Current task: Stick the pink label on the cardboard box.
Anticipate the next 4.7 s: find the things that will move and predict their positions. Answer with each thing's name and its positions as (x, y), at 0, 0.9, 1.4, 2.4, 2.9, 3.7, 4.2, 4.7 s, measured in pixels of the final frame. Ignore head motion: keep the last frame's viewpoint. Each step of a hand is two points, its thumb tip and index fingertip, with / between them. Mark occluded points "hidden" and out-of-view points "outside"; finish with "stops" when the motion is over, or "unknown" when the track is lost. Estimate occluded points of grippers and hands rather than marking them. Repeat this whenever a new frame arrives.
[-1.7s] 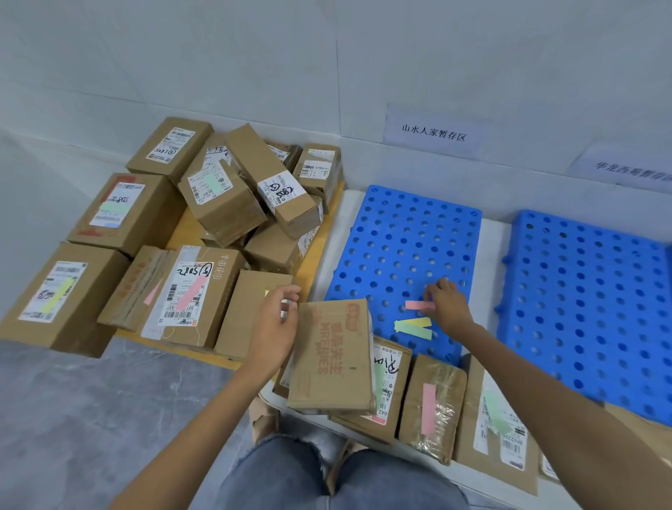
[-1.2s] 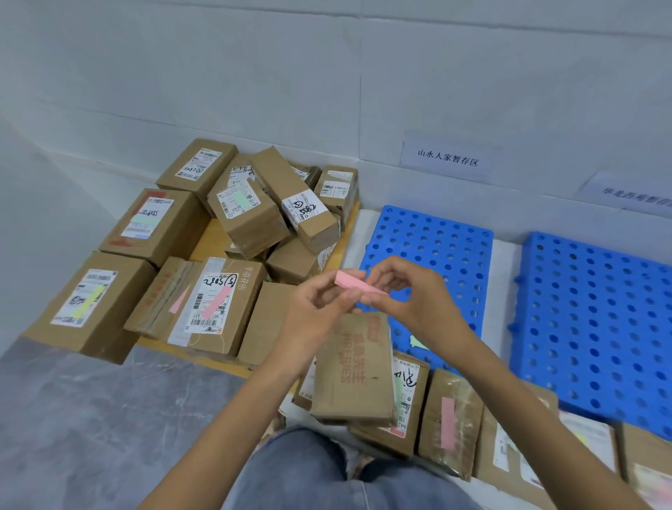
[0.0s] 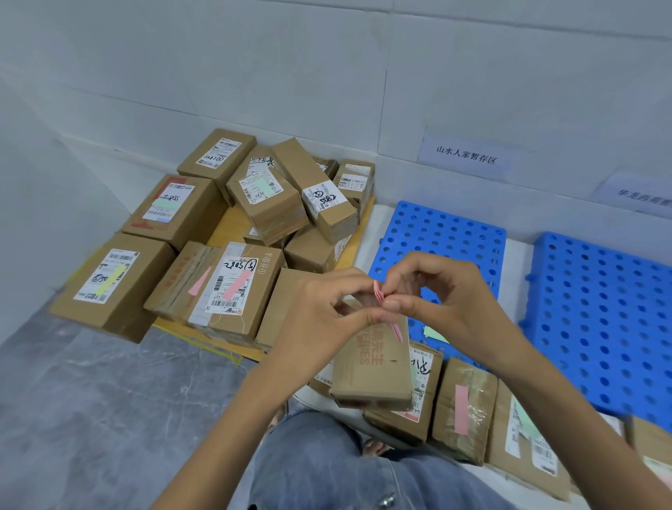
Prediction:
pink sticky label pad: (386, 308) (402, 322) (399, 299) (406, 277) (410, 287) (400, 269) (411, 290) (414, 294)
left hand: (399, 310)/(392, 309) (415, 321)/(410, 318) (403, 292)/(413, 282) (412, 287)/(411, 264) (413, 286)/(420, 268) (398, 280)/(407, 275) (394, 288)/(404, 278) (391, 287)/(403, 279)
right hand: (377, 306)/(382, 298) (389, 302)/(394, 302) (398, 279)/(399, 289) (406, 262)/(408, 271) (405, 272)/(400, 273) (399, 290)/(402, 274) (401, 288)/(401, 287) (402, 286)/(400, 289)

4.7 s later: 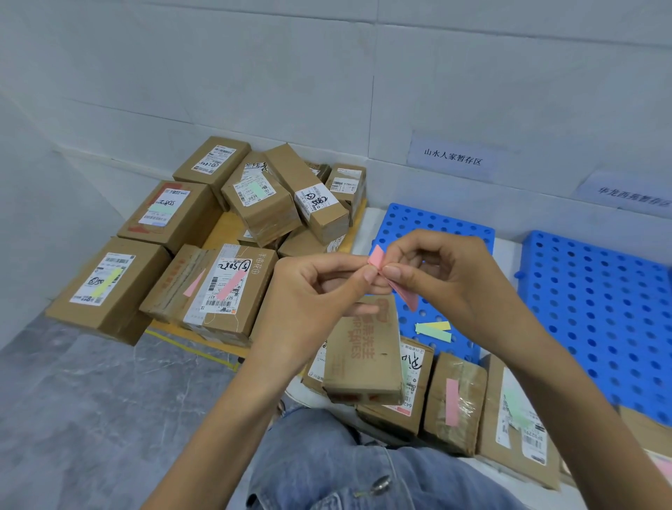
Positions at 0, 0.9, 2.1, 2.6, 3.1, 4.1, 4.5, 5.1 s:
pink sticky label pad: (393, 277) (393, 267) (386, 268) (352, 238) (394, 242) (392, 250) (396, 253) (391, 261)
left hand: (371, 270)/(383, 263) (387, 268)/(386, 251) (393, 276)/(383, 256) (322, 239)/(325, 235) (394, 245)/(377, 242) (384, 253)/(387, 240) (383, 254)/(396, 247) (386, 260)/(394, 255)
right hand: (381, 269)/(380, 272) (399, 255)/(387, 272) (393, 259)/(385, 281) (363, 281)/(368, 220) (378, 255)/(374, 236) (370, 262)/(374, 246) (382, 262)/(383, 244) (375, 274)/(373, 251)

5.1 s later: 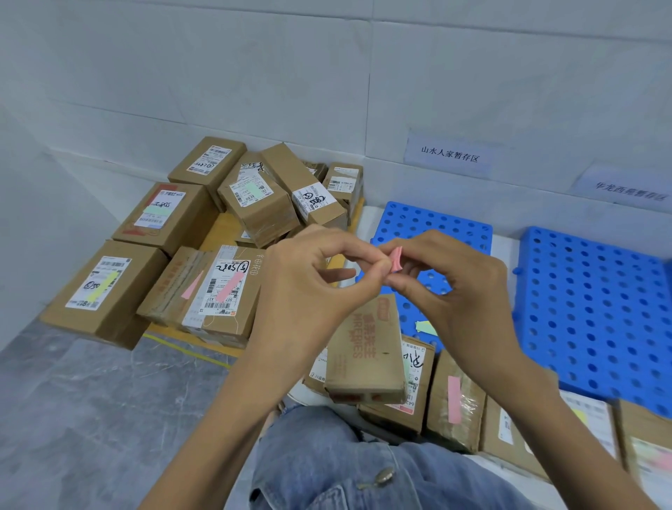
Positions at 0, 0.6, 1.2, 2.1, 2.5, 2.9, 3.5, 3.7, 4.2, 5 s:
pink sticky label pad: (395, 261) (386, 280) (387, 276) (391, 270) (397, 249) (381, 250) (377, 253) (378, 256) (379, 260) (385, 261)
left hand: (391, 260)/(399, 254) (393, 270)/(390, 265) (389, 259)/(391, 250) (393, 255)/(393, 249) (396, 256)/(393, 258) (382, 250)/(374, 233) (382, 250)/(380, 248) (384, 255)/(382, 254) stops
right hand: (379, 274)/(376, 251) (379, 279)/(376, 269) (384, 268)/(377, 260) (386, 259)/(376, 253) (394, 251)/(371, 263) (406, 246)/(384, 244) (406, 247)/(383, 238) (404, 247)/(383, 243) (401, 255)/(379, 254) (403, 259)/(377, 255)

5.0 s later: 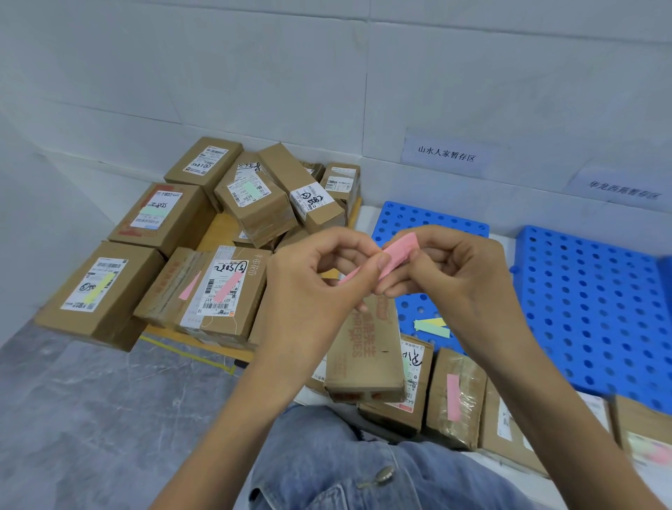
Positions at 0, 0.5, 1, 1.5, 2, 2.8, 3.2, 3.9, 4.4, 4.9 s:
pink sticky label pad: (386, 259) (379, 255) (396, 239) (385, 249) (407, 263) (420, 300) stops
single pink label: hidden hidden hidden hidden (342, 255) (364, 283) (366, 312) (369, 332) stops
left hand: (386, 259)/(385, 256) (372, 252)/(372, 251) (396, 242)/(397, 232) (395, 249)/(396, 249) (336, 249)/(343, 249) (366, 272)/(364, 276) (360, 302)/(358, 297) (361, 325)/(353, 318) (365, 324)/(346, 318) (353, 316)/(346, 309)
right hand: (404, 257)/(379, 252) (406, 245)/(379, 241) (406, 242)/(375, 237) (398, 244)/(383, 241) (429, 266)/(415, 267) (380, 259)/(373, 272) (376, 304)/(378, 295) (372, 324)/(373, 318) (362, 328)/(380, 322) (383, 313)/(390, 288)

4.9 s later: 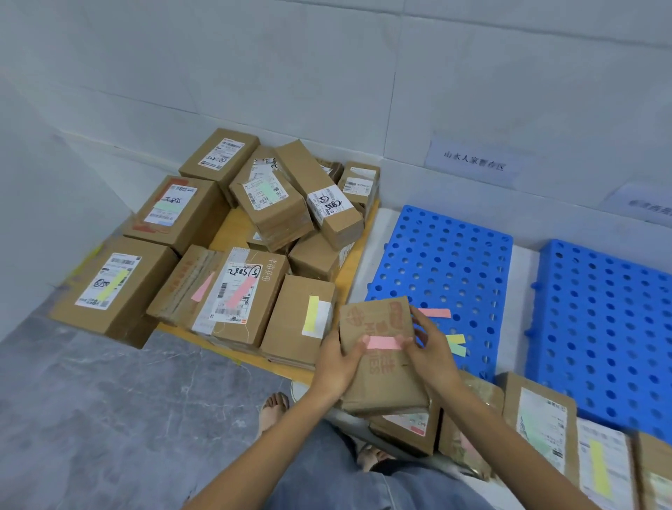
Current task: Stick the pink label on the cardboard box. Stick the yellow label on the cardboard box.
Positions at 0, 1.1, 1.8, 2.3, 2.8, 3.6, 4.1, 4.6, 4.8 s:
single pink label: (382, 343) (227, 190) (227, 215) (232, 219) (234, 212) stops
cardboard box with red print: (380, 355) (208, 201) (219, 212) (224, 218) (229, 216) stops
cardboard box with green label: (273, 207) (273, 207) (273, 193) (268, 194) (270, 199) (157, 243) (165, 253) (171, 254) (171, 254)
left hand: (367, 333)/(361, 326) (183, 167)/(191, 174) (206, 197)/(206, 169) (205, 188)/(213, 173) (246, 183)/(251, 172) (127, 244)/(126, 248) (160, 207)/(161, 201) (282, 154)/(280, 140) (282, 144)/(281, 142)
right hand: (399, 333)/(408, 305) (218, 184)/(222, 180) (235, 195)/(234, 186) (218, 218)/(222, 202) (283, 225)/(290, 212) (179, 266)/(165, 245) (244, 222)/(231, 210) (339, 224)/(356, 219) (351, 225)/(363, 217)

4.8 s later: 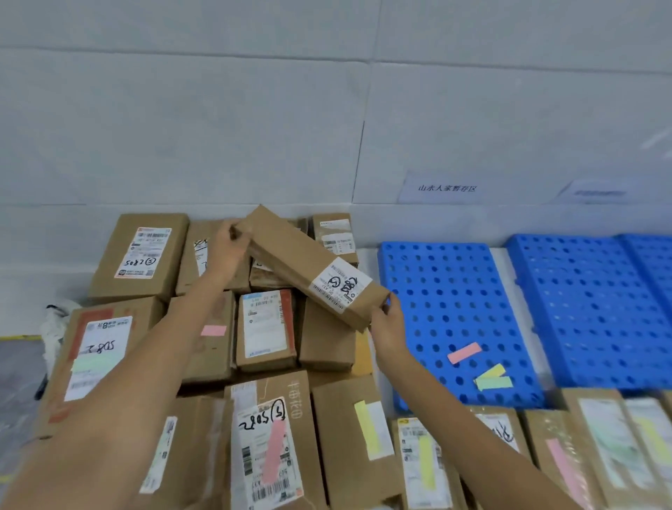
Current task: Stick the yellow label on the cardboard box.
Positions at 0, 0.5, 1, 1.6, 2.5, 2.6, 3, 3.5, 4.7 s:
long narrow cardboard box: (312, 267) (484, 375) (492, 431) (498, 435) (621, 496) stops
yellow sticky label pad: (490, 373) (490, 373) (490, 373) (494, 379) outside outside outside outside (647, 422)
left hand: (249, 230)/(242, 225) (426, 359)/(399, 343) (432, 416)/(432, 424) (445, 397)/(453, 398) outside/(657, 439) outside/(644, 450) outside/(659, 456) outside outside/(657, 416)
right hand: (377, 307)/(381, 289) (572, 357)/(565, 346) (556, 365)/(560, 374) (507, 377)/(515, 371) outside outside outside outside (666, 441)/outside

